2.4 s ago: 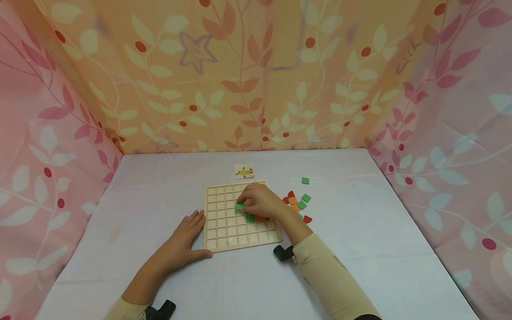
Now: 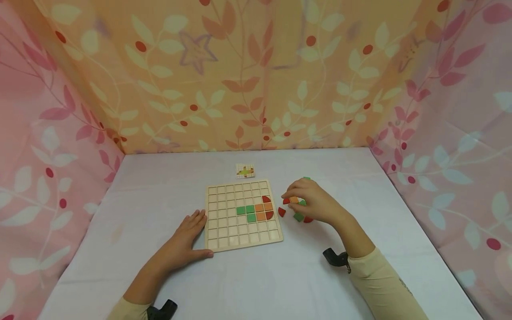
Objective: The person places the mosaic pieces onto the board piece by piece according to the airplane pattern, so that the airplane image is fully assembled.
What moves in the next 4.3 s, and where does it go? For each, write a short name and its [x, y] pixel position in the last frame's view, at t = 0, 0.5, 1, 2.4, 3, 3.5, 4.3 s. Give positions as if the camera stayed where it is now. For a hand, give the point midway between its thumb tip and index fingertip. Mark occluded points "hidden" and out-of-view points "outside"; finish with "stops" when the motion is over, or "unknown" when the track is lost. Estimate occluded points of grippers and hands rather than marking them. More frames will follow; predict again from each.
green square tile: [302, 203] [302, 203] [302, 203] [304, 205] [294, 199] [274, 200] [245, 211]
right hand: [285, 205] [297, 203] [302, 204] [303, 206] [292, 201] [270, 203] [241, 213]

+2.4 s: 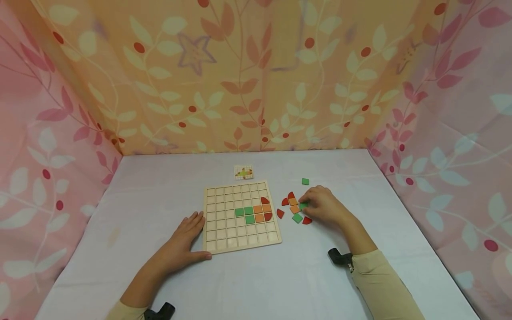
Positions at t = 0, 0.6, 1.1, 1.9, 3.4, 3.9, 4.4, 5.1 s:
green square tile: [302, 206] [293, 201] [273, 201] [244, 212] [239, 220] stops
right hand: [302, 208] [290, 202] [269, 204] [240, 215] [234, 223] [234, 223] [235, 224] [244, 216]

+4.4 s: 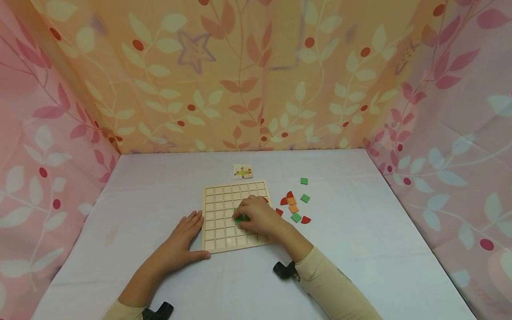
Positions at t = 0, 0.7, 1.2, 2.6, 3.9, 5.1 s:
right hand: [234, 223] [244, 216] [275, 206] [306, 199] [305, 202] [304, 195]

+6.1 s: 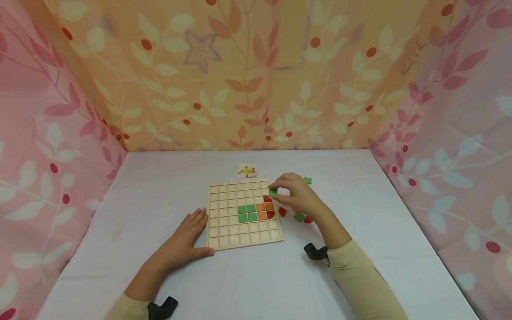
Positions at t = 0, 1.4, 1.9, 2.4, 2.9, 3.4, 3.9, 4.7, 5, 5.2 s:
green square tile: [273, 193] [233, 208] stops
right hand: [270, 194] [228, 210] [227, 212] [227, 213] [230, 210] [246, 205] [275, 190] [301, 178] [304, 179] [305, 180]

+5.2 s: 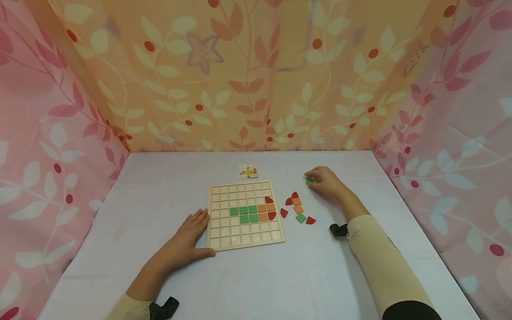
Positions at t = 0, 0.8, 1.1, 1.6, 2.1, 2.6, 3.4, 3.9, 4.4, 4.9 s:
green square tile: [310, 180] [310, 181] [309, 181] [302, 179] [285, 185] [266, 192] [240, 207] [236, 214] [235, 218] [234, 220]
right hand: [307, 181] [307, 182] [306, 181] [300, 179] [282, 187] [263, 194] [236, 209] [231, 216] [230, 220] [228, 223]

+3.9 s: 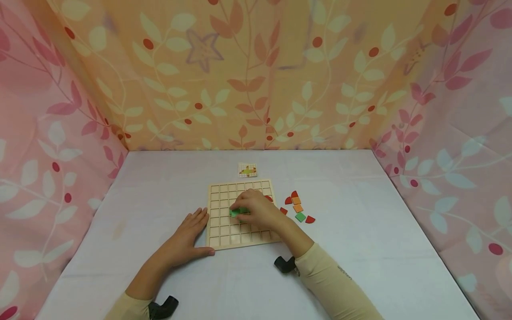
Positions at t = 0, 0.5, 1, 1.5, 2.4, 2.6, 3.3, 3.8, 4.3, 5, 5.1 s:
right hand: [230, 215] [229, 219] [228, 222] [228, 222] [232, 210] [238, 205] [266, 200] [287, 201] [300, 202] [302, 214] [301, 215]

